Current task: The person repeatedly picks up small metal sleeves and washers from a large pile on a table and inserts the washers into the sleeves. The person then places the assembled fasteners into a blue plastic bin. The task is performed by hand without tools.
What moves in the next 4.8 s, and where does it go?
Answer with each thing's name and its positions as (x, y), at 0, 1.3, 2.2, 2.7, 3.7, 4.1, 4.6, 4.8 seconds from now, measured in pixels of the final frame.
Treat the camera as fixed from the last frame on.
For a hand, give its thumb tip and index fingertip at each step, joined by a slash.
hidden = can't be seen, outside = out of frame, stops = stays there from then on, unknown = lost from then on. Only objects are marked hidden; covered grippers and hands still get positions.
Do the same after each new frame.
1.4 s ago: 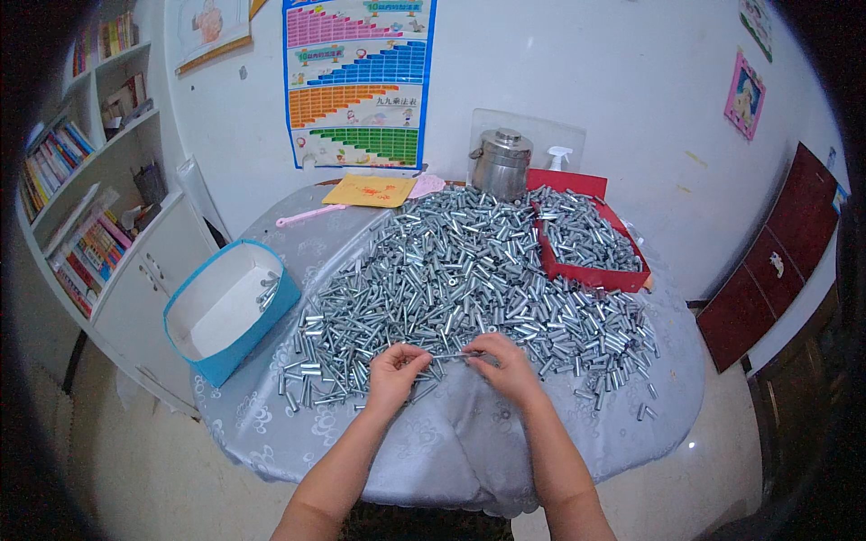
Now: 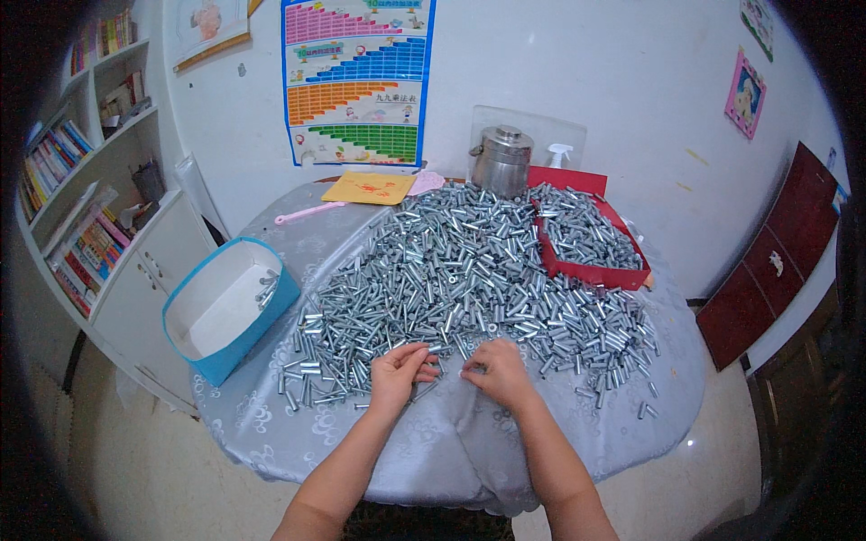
metal sleeve anchor bolt: (433, 349) (444, 358) (434, 351) (444, 357) (441, 354) (444, 354) (444, 362) (438, 358)
left hand: (423, 351)/(428, 346) (428, 355)/(435, 358) (420, 351)/(428, 352) (428, 355)/(437, 359) (425, 353)/(434, 357) (425, 354)/(433, 358) (433, 358)/(439, 361) (425, 352)/(433, 356)
right hand: (466, 377)/(469, 369) (464, 358)/(463, 350) (453, 378)/(455, 369) (461, 362)/(461, 354) (476, 362)/(481, 352) (464, 361)/(463, 348) (467, 357)/(466, 367) (471, 351)/(460, 362)

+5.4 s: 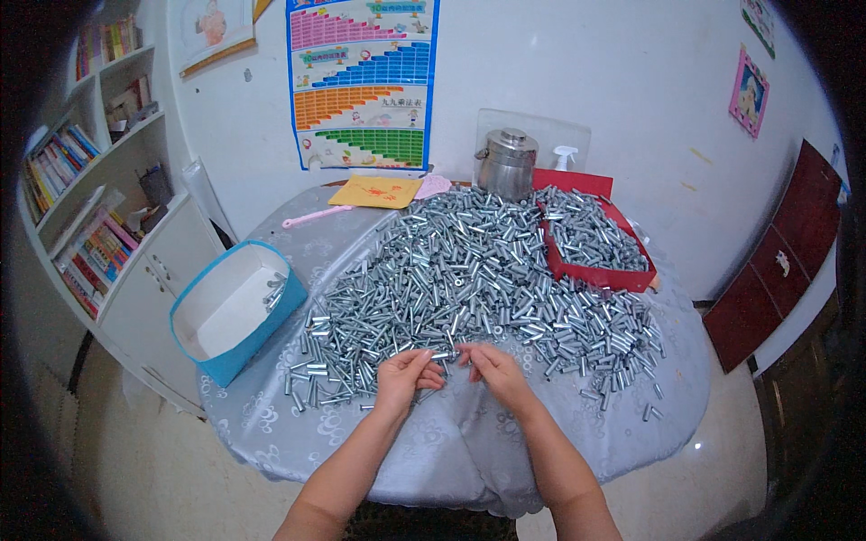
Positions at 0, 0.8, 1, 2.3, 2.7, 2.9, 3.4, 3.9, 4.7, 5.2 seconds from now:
metal sleeve anchor bolt: (440, 356) (282, 281) (268, 288) hidden hidden hidden hidden hidden hidden hidden
metal sleeve anchor bolt: hidden hidden hidden (406, 341) (428, 331) (427, 335) (423, 336) (435, 346) (451, 355) (460, 359)
left hand: (426, 352)/(434, 355) (286, 292)/(285, 288) (262, 294)/(263, 288) (413, 347)/(407, 338) (419, 330)/(427, 325) (418, 335)/(427, 329) (419, 341)/(421, 333) (433, 350)/(427, 339) (455, 367)/(450, 357) (452, 364)/(456, 357)
right hand: (474, 354)/(461, 355) (523, 324)/(508, 329) (530, 319)/(517, 321) (475, 363)/(480, 358) (474, 367)/(481, 360) (473, 368)/(477, 360) (474, 357)/(474, 350) (469, 360)/(470, 351) (464, 359)/(453, 350) (478, 350)/(461, 349)

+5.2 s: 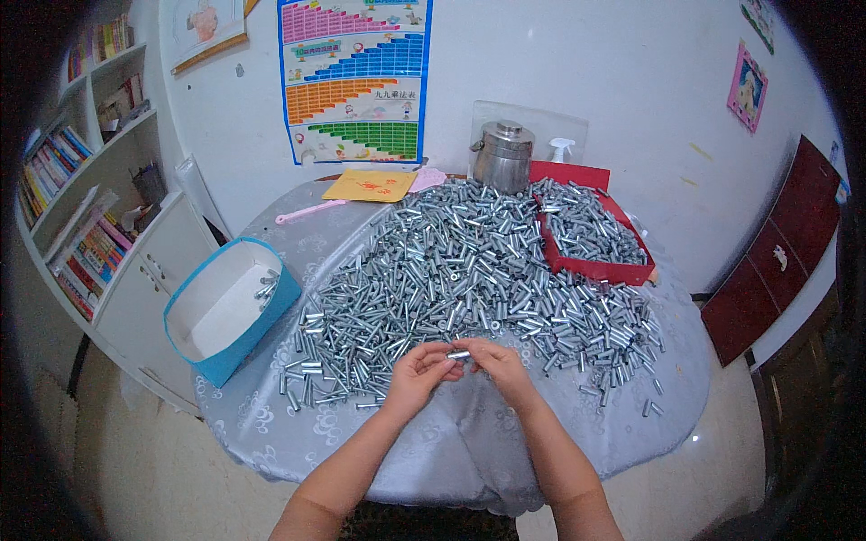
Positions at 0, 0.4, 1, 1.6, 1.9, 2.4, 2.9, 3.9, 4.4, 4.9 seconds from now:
metal sleeve anchor bolt: (457, 356) (447, 342) (448, 345) (454, 351) (446, 347) (441, 344) (455, 355) stops
left hand: (449, 361)/(453, 354) (435, 350)/(439, 344) (436, 352)/(440, 347) (439, 356)/(444, 355) (432, 350)/(438, 351) (427, 348)/(433, 348) (440, 358)/(444, 359) (430, 350)/(438, 353) (440, 357)/(446, 361) (436, 355)/(442, 358)
right hand: (475, 347)/(458, 346) (512, 345)/(512, 339) (502, 365)/(508, 357) (474, 351)/(472, 346) (483, 383)/(481, 377) (474, 380)/(475, 373) (478, 350)/(474, 346) (494, 376)/(494, 365) (480, 351)/(476, 345) (475, 348)/(469, 345)

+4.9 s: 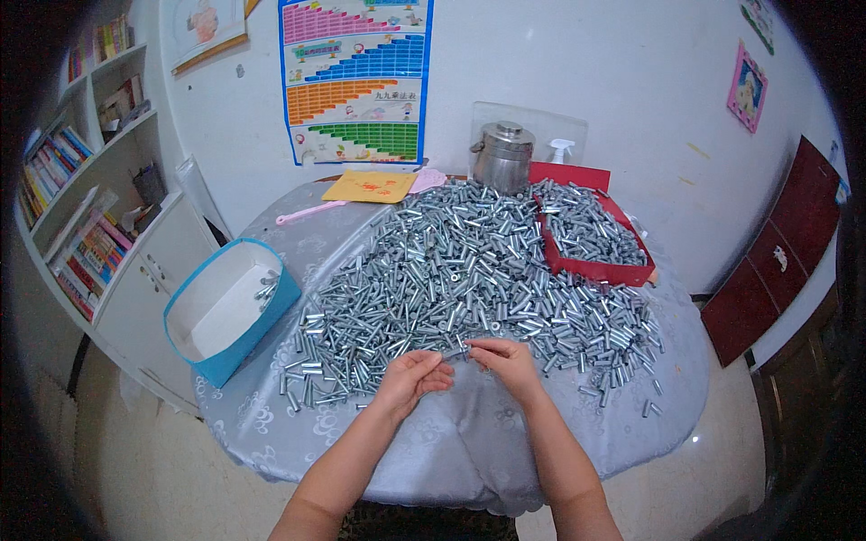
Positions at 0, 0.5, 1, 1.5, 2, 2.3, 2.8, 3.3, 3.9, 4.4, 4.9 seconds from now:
metal sleeve anchor bolt: (453, 352) (450, 349) (444, 346) (388, 315) (267, 282) hidden hidden hidden hidden hidden hidden
metal sleeve anchor bolt: hidden hidden hidden hidden hidden hidden hidden (363, 339) (436, 342) (449, 356) (430, 347)
left hand: (436, 355)/(442, 359) (434, 352)/(439, 355) (427, 348)/(432, 350) (378, 322)/(377, 315) (262, 288)/(263, 283) (294, 291)/(295, 283) (363, 361)/(366, 353) (364, 345)/(360, 331) (435, 351)/(431, 330) (442, 369)/(438, 339) (442, 366)/(433, 332)
right hand: (475, 349)/(469, 346) (482, 341)/(471, 357) (480, 343)/(464, 359) (464, 362)/(473, 354) (477, 350)/(485, 349) (480, 345)/(485, 340) (471, 356)/(476, 347) (473, 351)/(476, 339) (456, 367)/(453, 351) (463, 361)/(462, 350) (479, 342)/(478, 319)

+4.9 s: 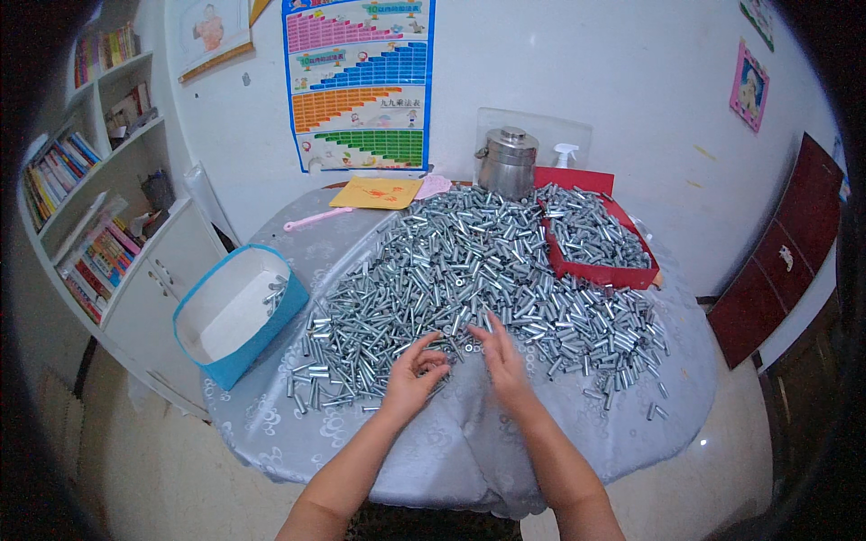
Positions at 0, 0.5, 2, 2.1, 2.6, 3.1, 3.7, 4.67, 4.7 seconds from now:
metal sleeve anchor bolt: (436, 350) (434, 348) (439, 359) (443, 356) (454, 355) (445, 350) (456, 364) (451, 356) (451, 357)
left hand: (448, 369)/(438, 336) (433, 357)/(430, 337) (424, 350)/(426, 349) (425, 350)/(426, 350) (441, 362)/(442, 359) (433, 356)/(433, 353) (441, 363)/(443, 363) (434, 357)/(438, 358) (434, 357)/(438, 358)
right hand: (484, 346)/(483, 323) (477, 363)/(476, 353) (461, 366)/(463, 358) (463, 362)/(463, 354) (485, 345)/(482, 340) (492, 371)/(494, 365) (478, 358)/(478, 351) (494, 353)/(496, 346) (492, 356)/(495, 347)

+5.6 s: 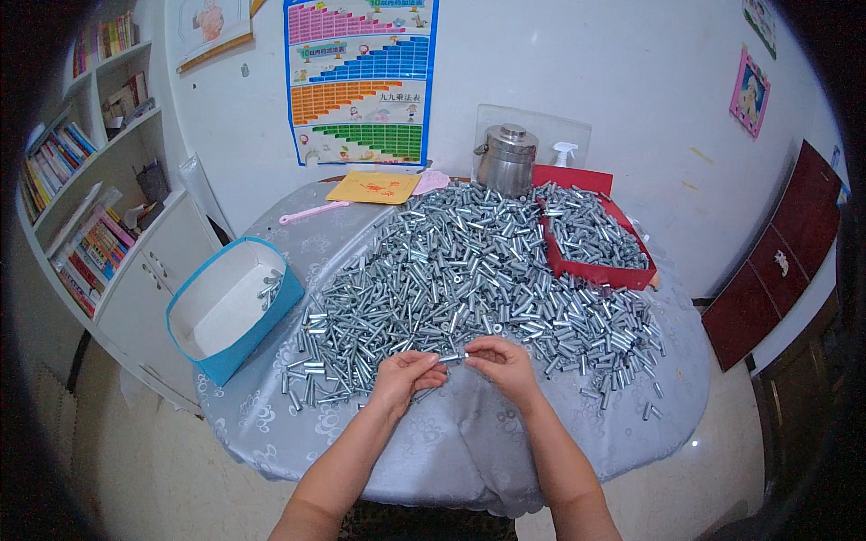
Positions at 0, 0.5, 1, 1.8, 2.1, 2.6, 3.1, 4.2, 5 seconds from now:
metal sleeve anchor bolt: (449, 357) (443, 353) (443, 352) (348, 307) (256, 296) hidden hidden hidden hidden
metal bolt: hidden hidden hidden hidden hidden hidden (373, 334) (439, 345) (441, 356)
metal sleeve: hidden hidden hidden hidden hidden hidden hidden (487, 334) (454, 356)
left hand: (433, 356)/(436, 358) (429, 352)/(431, 354) (427, 352)/(430, 353) (338, 312)/(338, 310) (250, 295)/(246, 296) (347, 341)/(350, 332) (368, 342)/(366, 336) (426, 352)/(427, 344) (438, 356)/(446, 347)
right hand: (470, 360)/(468, 351) (482, 345)/(470, 360) (482, 345)/(464, 352) (494, 336)/(478, 354) (488, 338)/(475, 352) (474, 353)/(471, 356) (513, 332)/(511, 328) (487, 340)/(489, 325) (462, 362)/(462, 348)

